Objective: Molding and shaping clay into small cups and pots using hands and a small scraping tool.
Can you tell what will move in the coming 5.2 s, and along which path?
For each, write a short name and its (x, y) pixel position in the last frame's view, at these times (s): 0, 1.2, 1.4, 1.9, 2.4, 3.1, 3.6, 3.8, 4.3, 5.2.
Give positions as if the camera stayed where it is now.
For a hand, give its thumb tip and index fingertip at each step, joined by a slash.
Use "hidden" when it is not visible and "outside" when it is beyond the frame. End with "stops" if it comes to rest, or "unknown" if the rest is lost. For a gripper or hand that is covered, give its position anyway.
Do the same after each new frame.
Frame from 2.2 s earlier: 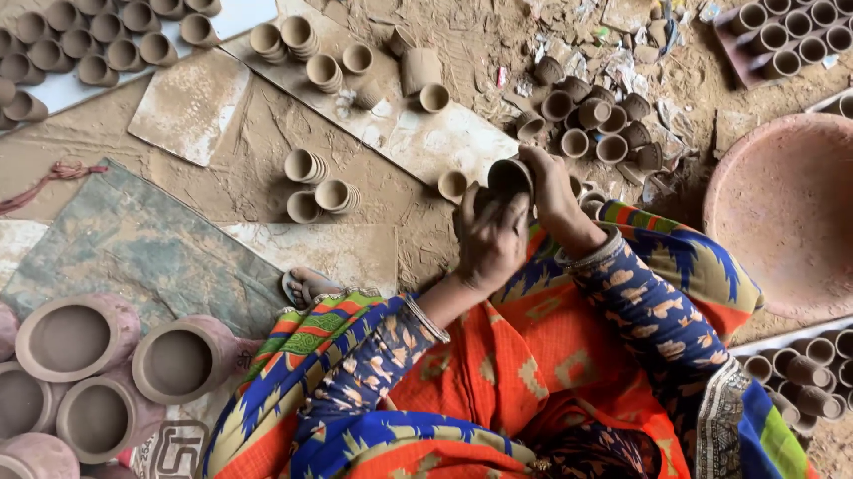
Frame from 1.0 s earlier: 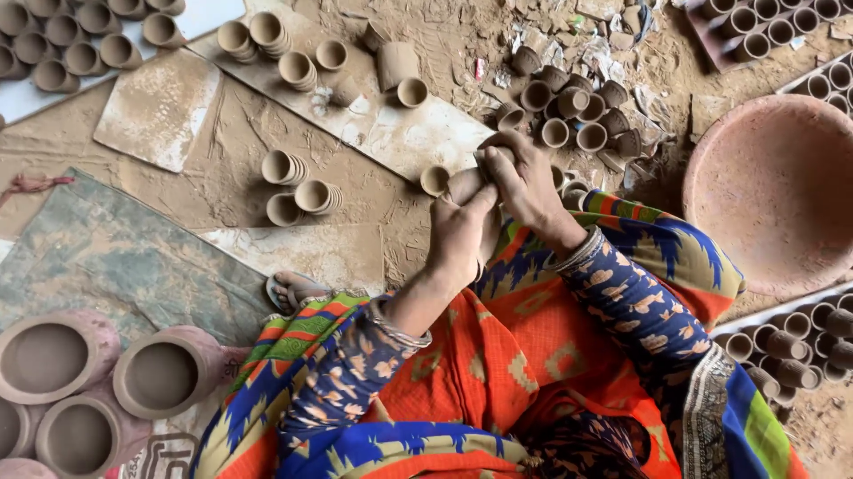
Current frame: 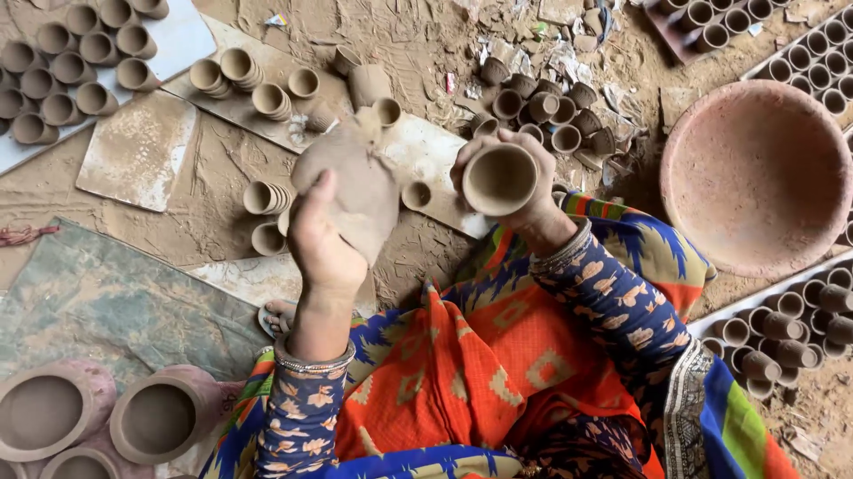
unfired clay cup: (500, 180) (420, 176) (485, 184) (480, 215) (487, 192) (480, 191) (476, 197) (471, 189) (497, 158) (509, 191)
flat blue-grey sandpaper piece: (349, 190) (387, 176) (352, 177) (353, 175) (429, 174) (446, 208) (462, 218) (440, 204) (375, 175) (338, 239)
left hand: (332, 178)/(353, 146) (360, 169)/(385, 140) (318, 170)/(335, 142) (322, 169)/(343, 144) (417, 231)/(414, 185) (490, 224)/(497, 199) (483, 219)/(491, 207) (478, 217)/(481, 202) (381, 188)/(396, 174) (410, 255)/(414, 256)
right hand: (509, 122)/(461, 158) (420, 207)/(414, 167) (488, 142)/(454, 152) (477, 160)/(437, 204) (506, 148)/(461, 167) (502, 159)/(459, 171) (491, 167)/(459, 176) (485, 164)/(456, 172) (492, 143)/(502, 128) (524, 162)/(498, 166)

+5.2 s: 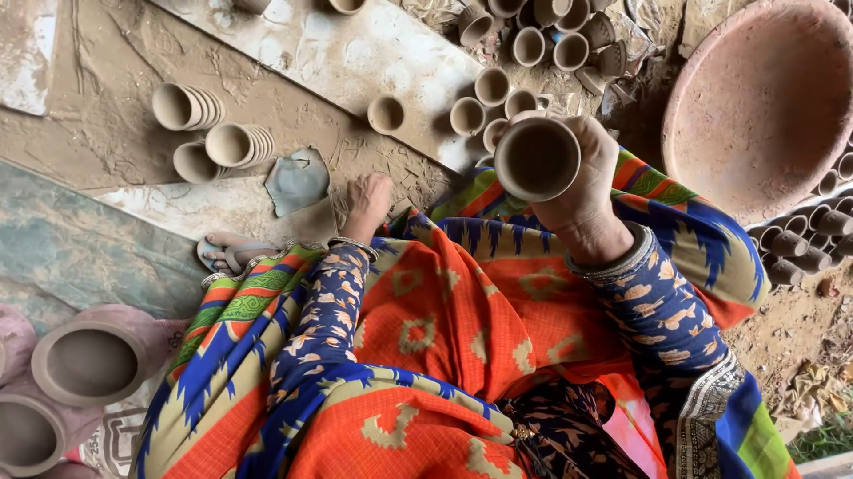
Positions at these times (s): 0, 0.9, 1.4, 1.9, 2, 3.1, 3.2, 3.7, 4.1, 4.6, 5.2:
unfired clay cup: (537, 158) (522, 151) (506, 150) (506, 144) (506, 147) (501, 154) (487, 166) (512, 183) (513, 151) (516, 115) (506, 149)
rolled sandpaper scraping tool: hidden (382, 168) (361, 166) (355, 185) (355, 185) (355, 185) (358, 180) (377, 116) (437, 104) (613, 104) hidden
left hand: (380, 188)/(384, 189) (372, 172)/(369, 173) (338, 175)/(346, 162) (409, 202)/(408, 202) (441, 229)/(450, 228) (382, 170)/(379, 161) (372, 155)/(365, 140) (387, 122)/(371, 91) (396, 128)/(391, 104) (392, 98)/(423, 76) (497, 186)/(504, 170)
right hand: (564, 120)/(530, 123) (553, 106)/(504, 112) (535, 101)/(484, 111) (535, 97)/(486, 102) (534, 99)/(487, 102) (525, 101)/(478, 109) (512, 110)/(458, 127) (537, 119)/(479, 147) (551, 102)/(494, 113) (551, 76)/(507, 77) (533, 120)/(491, 114)

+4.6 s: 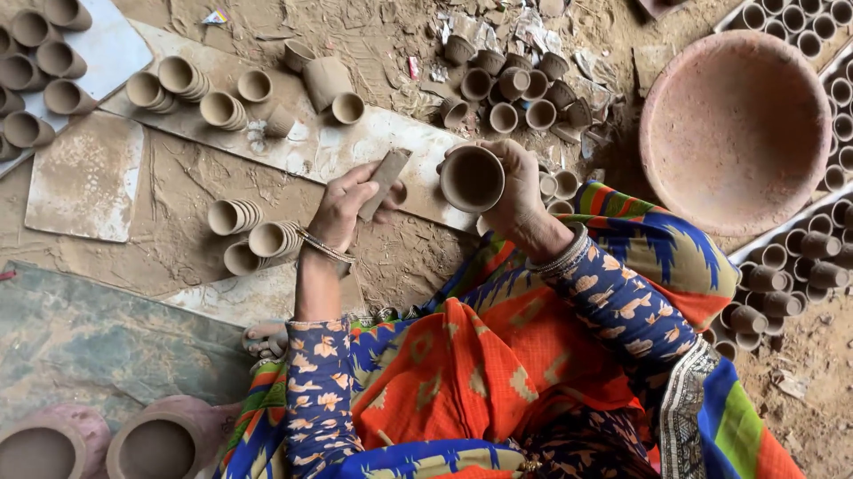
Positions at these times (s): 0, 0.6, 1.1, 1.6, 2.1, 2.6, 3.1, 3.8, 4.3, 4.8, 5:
unfired clay cup: (472, 178) (462, 206) (470, 193) (469, 207) (484, 185) (498, 202) (476, 181) (464, 187) (477, 195) (458, 197) (454, 199)
rolled sandpaper scraping tool: (384, 182) hidden hidden hidden (439, 253) hidden hidden hidden (373, 285) (367, 299) (389, 292)
left hand: (371, 184)/(395, 163) (465, 237)/(469, 222) (462, 225)/(456, 223) (477, 234)/(478, 231) (478, 217)/(486, 221) (358, 195)/(371, 152) (361, 200)/(367, 154) (364, 200)/(367, 153) (393, 233)/(400, 190) (437, 221)/(448, 189) (461, 231)/(464, 213)
right hand: (492, 144)/(457, 152) (475, 181)/(446, 182) (473, 184)/(476, 183) (476, 189)/(457, 192) (501, 158)/(467, 169) (502, 149)/(470, 184) (483, 141)/(440, 164) (480, 142)/(418, 175) (479, 138)/(437, 178) (464, 154)/(430, 177) (465, 177)/(451, 190)

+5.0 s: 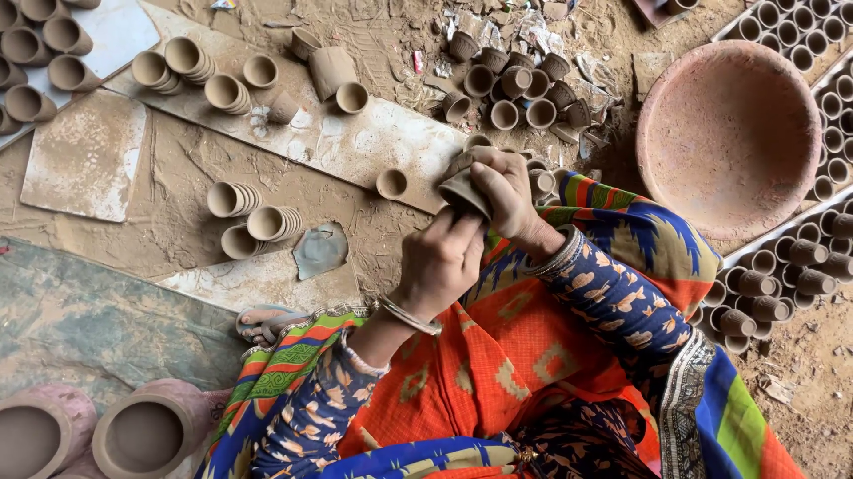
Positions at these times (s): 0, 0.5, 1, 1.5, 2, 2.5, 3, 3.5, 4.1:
unfired clay cup: (467, 192) (459, 196) (468, 188) (466, 202) (459, 205) (484, 155) (492, 178) (468, 195) (472, 186)
rolled sandpaper scraping tool: (451, 202) (459, 218) (466, 233) (442, 216) (414, 198) (381, 176) (420, 192) hidden hidden
left hand: (473, 223)/(476, 204) (450, 212)/(444, 211) (485, 228)/(486, 223) (467, 217)/(484, 204) (452, 228)/(449, 226) (383, 177)/(394, 138) (417, 201)/(419, 157) (470, 220)/(466, 202) (472, 223)/(472, 223)
right hand: (478, 170)/(463, 183) (463, 171)/(458, 176) (477, 170)/(455, 169) (471, 161)/(447, 181) (449, 181)/(449, 182) (528, 129)/(471, 136) (501, 122)/(457, 162) (464, 184)/(456, 178) (471, 172)/(465, 164)

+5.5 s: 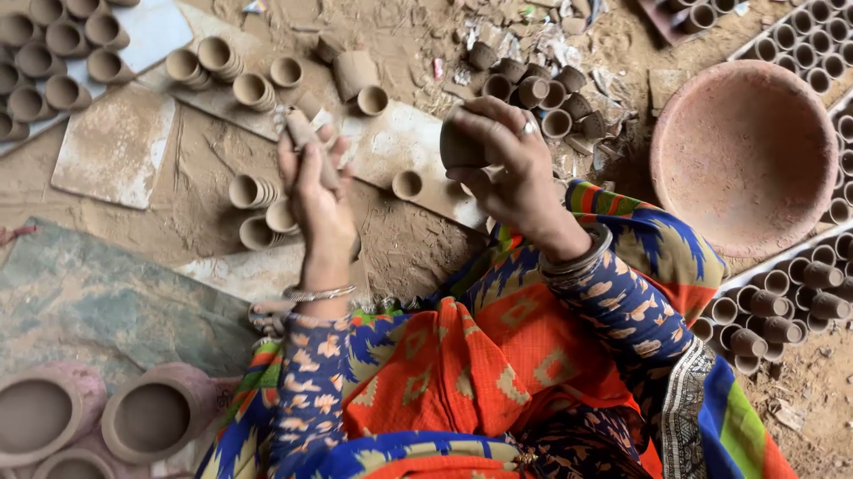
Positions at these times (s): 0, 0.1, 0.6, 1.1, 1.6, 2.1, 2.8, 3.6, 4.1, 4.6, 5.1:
unfired clay cup: (465, 141) (415, 205) (461, 144) (486, 208) (485, 207) (474, 200) (448, 195) (463, 201) (473, 188) stops
rolled sandpaper scraping tool: (311, 146) (371, 156) (363, 171) (339, 159) (355, 157) (361, 150) (343, 152) (340, 161) (376, 173) (337, 153) (319, 162)
left hand: (323, 144)/(317, 121) (359, 148)/(362, 126) (359, 160)/(354, 138) (324, 147)/(332, 126) (361, 161)/(348, 131) (361, 149)/(362, 128) (345, 152)/(337, 128) (346, 157)/(339, 129) (388, 174)/(389, 146) (327, 159)/(320, 144) (306, 149)/(304, 141)
right hand: (444, 179)/(445, 136) (429, 208)/(407, 195) (446, 187)/(426, 178) (499, 158)/(454, 186) (484, 159)/(446, 204) (485, 156)/(439, 193) (483, 167)/(439, 178) (491, 164)/(435, 173) (499, 143)/(453, 163) stops

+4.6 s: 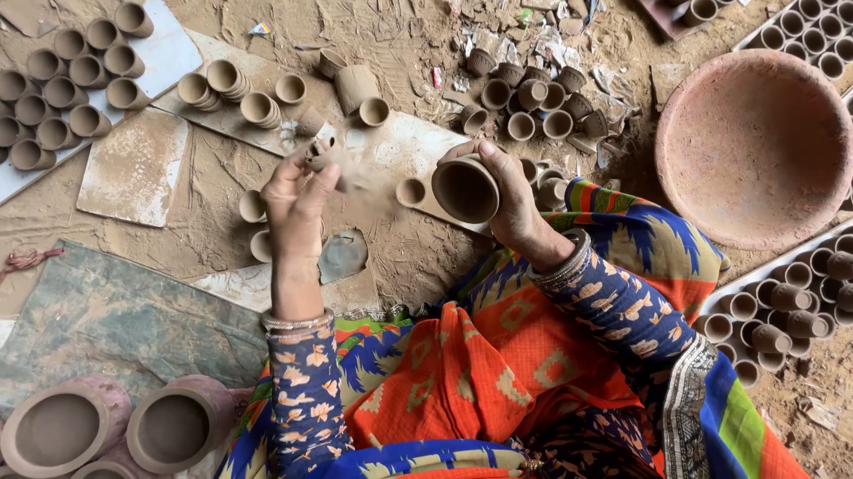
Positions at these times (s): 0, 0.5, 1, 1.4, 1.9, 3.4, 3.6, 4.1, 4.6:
unfired clay cup: (465, 189) (465, 187) (464, 189) (462, 188) (462, 185) (431, 186) (439, 181) (433, 190) (447, 184)
rolled sandpaper scraping tool: (333, 162) (318, 171) (322, 162) (302, 167) (312, 149) (410, 191) (299, 142) (397, 171) (356, 202)
left hand: (323, 169)/(316, 154) (304, 160)/(303, 152) (305, 160)/(297, 154) (300, 162)/(285, 143) (310, 161)/(299, 147) (370, 170)/(367, 159) (326, 165)/(325, 151) (355, 168)/(353, 151) (339, 165)/(345, 149)
right hand: (490, 143)/(448, 167) (490, 141)/(446, 164) (488, 142)/(444, 165) (487, 141)/(444, 163) (487, 141)/(445, 162) (446, 152)/(427, 155) (448, 152)/(429, 158) (447, 153)/(427, 160) (468, 145)/(436, 164)

